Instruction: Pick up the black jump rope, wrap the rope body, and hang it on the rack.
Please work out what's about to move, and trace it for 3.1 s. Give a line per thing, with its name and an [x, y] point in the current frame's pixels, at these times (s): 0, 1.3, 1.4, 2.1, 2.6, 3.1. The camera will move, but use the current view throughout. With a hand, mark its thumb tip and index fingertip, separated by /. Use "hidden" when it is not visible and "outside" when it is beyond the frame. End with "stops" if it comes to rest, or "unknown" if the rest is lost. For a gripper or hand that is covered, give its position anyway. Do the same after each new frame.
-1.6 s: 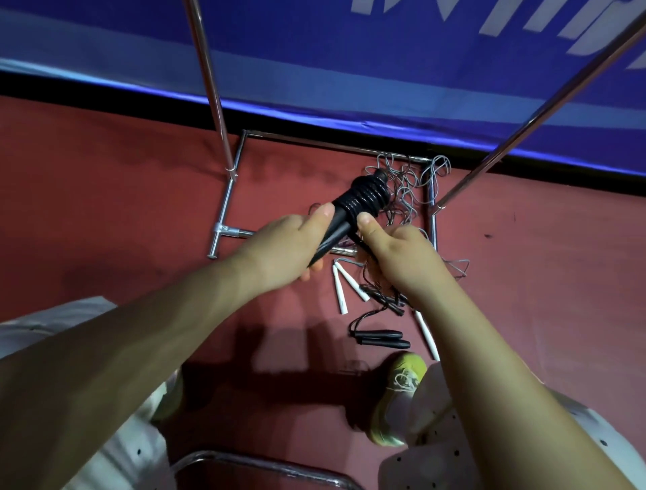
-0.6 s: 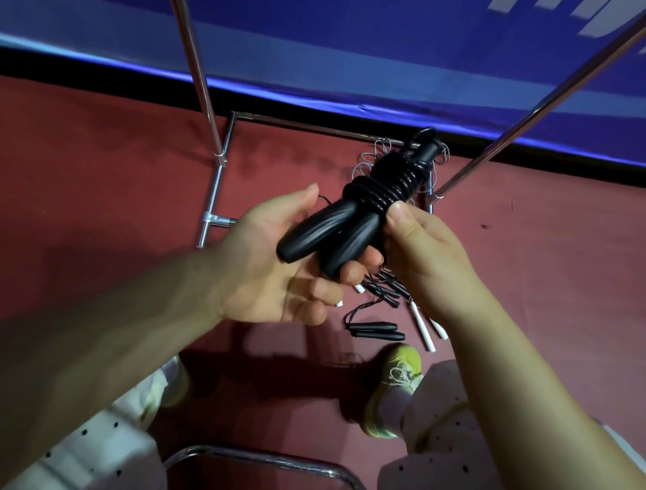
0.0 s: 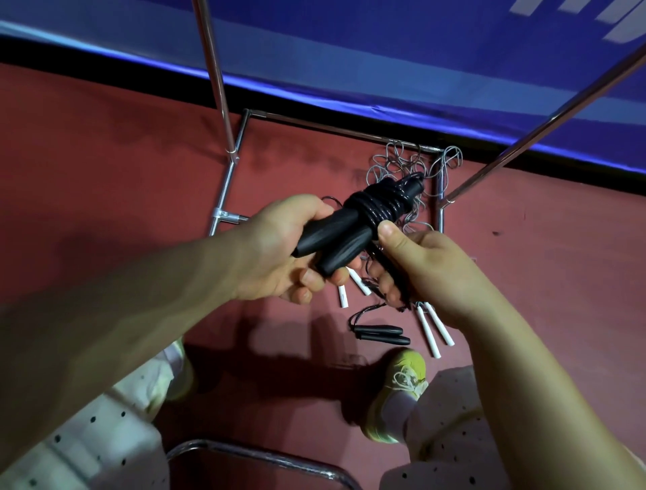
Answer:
black jump rope: [361, 219] [389, 221] [384, 218] [365, 212] [371, 217] [386, 220]
left hand: [336, 217]/[357, 271] [358, 193]/[400, 293] [357, 194]/[379, 278] [338, 191]/[344, 258] [347, 220]/[324, 232] [357, 198]/[374, 277]
right hand: [375, 218]/[371, 274] [395, 226]/[361, 256] [392, 219]/[364, 262] [375, 215]/[378, 281] [375, 224]/[343, 249] [397, 210]/[387, 250]

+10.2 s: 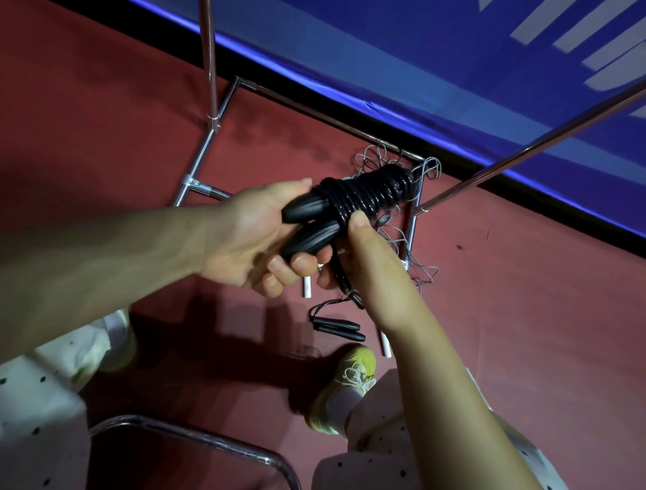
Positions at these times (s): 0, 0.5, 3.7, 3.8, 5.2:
black jump rope: [349, 212] [339, 211] [344, 209] [349, 214] [339, 225]

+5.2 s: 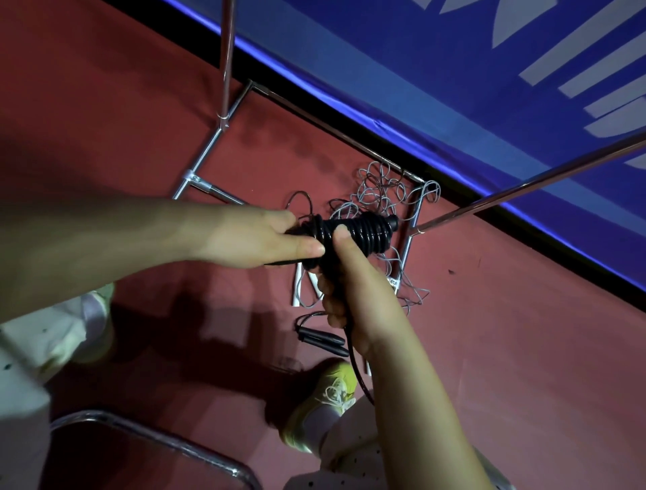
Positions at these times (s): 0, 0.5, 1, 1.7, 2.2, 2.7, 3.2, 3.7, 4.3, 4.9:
black jump rope: [338, 238] [345, 229] [355, 241] [328, 246] [338, 231] [335, 237] [328, 236] [322, 246] [317, 212] [318, 223]
right hand: [333, 229]/[313, 266] [345, 228]/[318, 261] [355, 232]/[339, 261] [343, 222]/[315, 276] [338, 227]/[320, 260] [350, 243]/[330, 252] [344, 228]/[323, 267] [325, 245]/[315, 271] [436, 227]/[423, 224] [390, 218]/[393, 216]

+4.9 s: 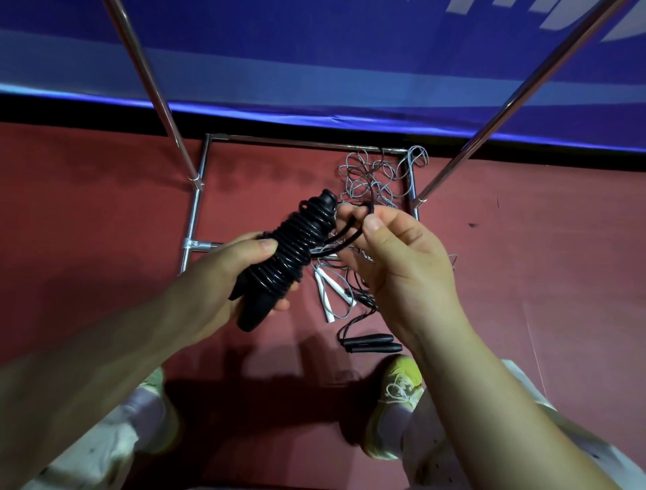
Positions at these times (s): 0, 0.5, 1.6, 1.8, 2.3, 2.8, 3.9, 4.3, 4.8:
black jump rope: [288, 255] [290, 270] [286, 278] [288, 279] [291, 287] [283, 281] outside hidden hidden
left hand: [274, 249]/[297, 250] [268, 270]/[300, 285] [270, 277]/[292, 281] [268, 274]/[298, 286] [278, 280]/[316, 270] [300, 270]/[321, 283] outside unknown
right hand: [355, 219]/[350, 221] [355, 236]/[331, 236] [340, 233]/[336, 248] [344, 230]/[335, 236] [340, 223]/[372, 255] [352, 203]/[344, 234] outside unknown

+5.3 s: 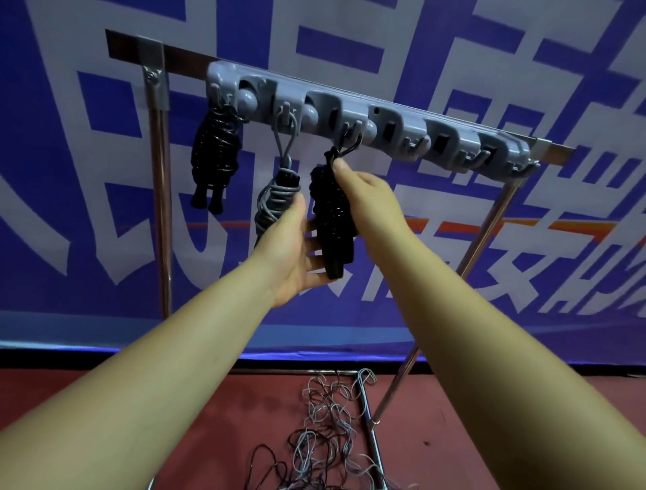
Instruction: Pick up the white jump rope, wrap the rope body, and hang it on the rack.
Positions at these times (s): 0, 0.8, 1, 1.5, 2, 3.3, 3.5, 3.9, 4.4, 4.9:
white jump rope with gray cord: outside outside outside outside outside outside outside [241, 478] outside outside
left hand: [304, 193]/[342, 218] outside outside outside outside outside outside [271, 446]/[275, 454] outside outside
right hand: [330, 160]/[318, 182] outside outside outside outside [318, 459]/[321, 487] [342, 442]/[319, 479] [298, 465]/[287, 463] [297, 487]/[292, 475] outside

